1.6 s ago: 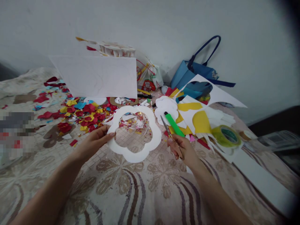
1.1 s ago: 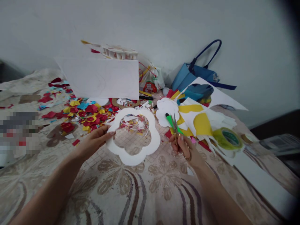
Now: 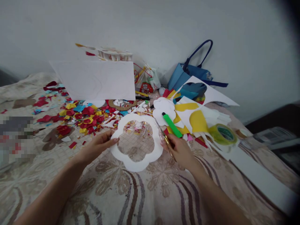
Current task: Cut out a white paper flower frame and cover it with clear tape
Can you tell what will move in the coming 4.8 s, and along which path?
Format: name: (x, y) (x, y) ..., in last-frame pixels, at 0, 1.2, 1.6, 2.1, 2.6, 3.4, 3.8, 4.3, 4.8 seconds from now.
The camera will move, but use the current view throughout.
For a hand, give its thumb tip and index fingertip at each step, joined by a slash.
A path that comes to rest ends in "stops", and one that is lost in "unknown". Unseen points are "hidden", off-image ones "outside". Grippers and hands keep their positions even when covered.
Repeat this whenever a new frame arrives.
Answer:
white paper flower frame: (137, 142) hidden (136, 145) (134, 147) (134, 155) (131, 163) (131, 165) stops
gold-handled scissors: (166, 141) (166, 138) (166, 138) (172, 134) (171, 141) (173, 147) (171, 150) (171, 150) (171, 147)
right hand: (161, 141)/(168, 146) (165, 143)/(168, 145) (165, 142)/(169, 145) (168, 137)/(174, 143) (165, 144)/(167, 144) (169, 155)/(177, 155) (169, 158)/(179, 159) (168, 158)/(179, 158) (167, 154)/(178, 155)

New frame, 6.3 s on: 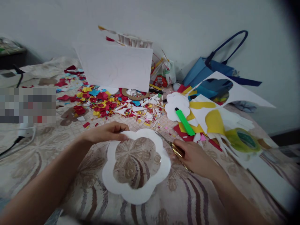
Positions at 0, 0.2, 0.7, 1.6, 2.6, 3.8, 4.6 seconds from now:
white paper flower frame: (137, 165) (136, 166) (136, 169) (132, 177) (132, 187) (154, 125) (154, 121)
gold-handled scissors: (173, 148) (173, 148) (173, 147) (172, 150) (166, 146) (194, 130) (189, 135)
left hand: (129, 140)/(123, 141) (129, 140)/(123, 141) (129, 141)/(124, 143) (129, 146)/(128, 147) (131, 153)/(130, 153) (135, 127)/(130, 129) (135, 126)/(132, 128)
right hand: (170, 154)/(177, 155) (168, 155)/(176, 154) (169, 152)/(178, 152) (171, 156)/(176, 157) (161, 152)/(162, 155) (191, 131)/(185, 138) (186, 139)/(192, 144)

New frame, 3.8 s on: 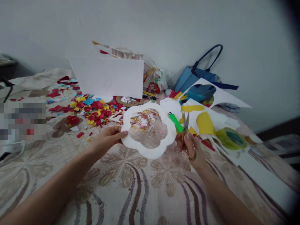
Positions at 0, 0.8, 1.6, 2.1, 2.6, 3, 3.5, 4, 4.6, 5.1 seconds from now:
white paper flower frame: (149, 130) (148, 127) (148, 128) (148, 130) (148, 132) (149, 137) (151, 140) stops
gold-handled scissors: (186, 133) (183, 137) (184, 138) (186, 140) (192, 139) (192, 139) (184, 139) (182, 138) (181, 138) (186, 139)
right hand: (183, 134)/(179, 140) (180, 141)/(186, 146) (180, 140)/(187, 144) (182, 142)/(189, 146) (185, 140)/(192, 146) (184, 139)/(192, 145) (181, 142)/(187, 147) (178, 141)/(185, 146) (179, 140)/(186, 145) (181, 138)/(188, 147)

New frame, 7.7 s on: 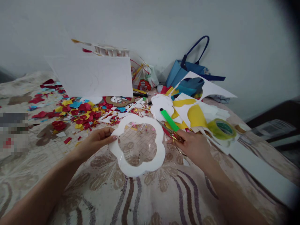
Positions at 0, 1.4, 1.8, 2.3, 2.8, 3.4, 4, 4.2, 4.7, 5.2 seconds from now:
white paper flower frame: (137, 145) (136, 150) (136, 151) (134, 151) (134, 155) (133, 155) (129, 159) stops
gold-handled scissors: (172, 135) (170, 136) (170, 137) (169, 139) (169, 140) stops
right hand: (169, 137)/(178, 140) (168, 141)/(176, 140) (167, 141)/(175, 143) (167, 145)/(174, 145) (166, 145)/(174, 144) (167, 145)/(173, 146) (167, 151)/(174, 151) (165, 151)/(172, 150) (166, 149)/(173, 149) (164, 145)/(173, 148)

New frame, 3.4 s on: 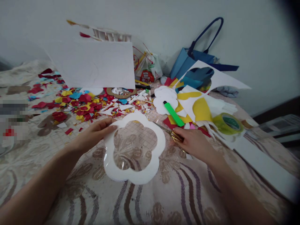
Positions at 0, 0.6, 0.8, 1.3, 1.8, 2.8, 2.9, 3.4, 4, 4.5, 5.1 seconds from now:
white paper flower frame: (135, 148) (131, 151) (131, 151) (130, 152) (130, 152) (132, 159) (131, 162) (135, 157) (123, 164) stops
gold-handled scissors: (172, 134) (171, 137) (170, 137) (170, 137) (171, 135) (171, 136) (169, 135) (170, 131) (164, 134) (160, 138) (181, 123)
left hand: (118, 127)/(118, 131) (119, 127)/(119, 131) (119, 128)/(119, 131) (118, 127)/(119, 131) (117, 127)/(118, 131) (121, 132)/(120, 135) (122, 133)/(121, 136) (122, 132)/(120, 136) (120, 126)/(120, 122) (148, 126)/(148, 127) (143, 109)/(142, 108)
right hand: (170, 138)/(176, 139) (170, 144)/(177, 144) (168, 145)/(176, 144) (169, 142)/(176, 142) (167, 138)/(176, 141) (165, 138)/(171, 141) (164, 140)/(169, 141) (163, 134)/(166, 140) (163, 138)/(167, 135) (159, 144)/(166, 140) (179, 128)/(185, 130)

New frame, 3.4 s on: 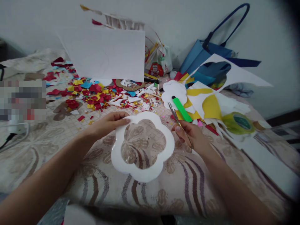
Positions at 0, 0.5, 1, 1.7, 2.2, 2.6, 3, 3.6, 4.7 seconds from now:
white paper flower frame: (143, 146) (131, 152) stops
gold-handled scissors: (180, 124) (172, 128) (167, 131) (190, 118) (196, 116) (192, 118) (192, 118) (190, 119) (185, 121)
left hand: (132, 121)/(129, 125) (130, 116)/(129, 112) (158, 118)/(157, 119) (152, 101)/(151, 100) (155, 99)/(156, 99) (146, 102)/(146, 103) (145, 102)/(145, 102) (144, 103)/(145, 105) (149, 106)/(151, 108)
right hand: (173, 127)/(174, 133) (171, 132)/(175, 129) (166, 137)/(173, 134) (188, 123)/(193, 126) (193, 120)/(200, 125) (191, 121)/(196, 126) (191, 122)/(195, 125) (191, 123)/(194, 126) (184, 125)/(190, 129)

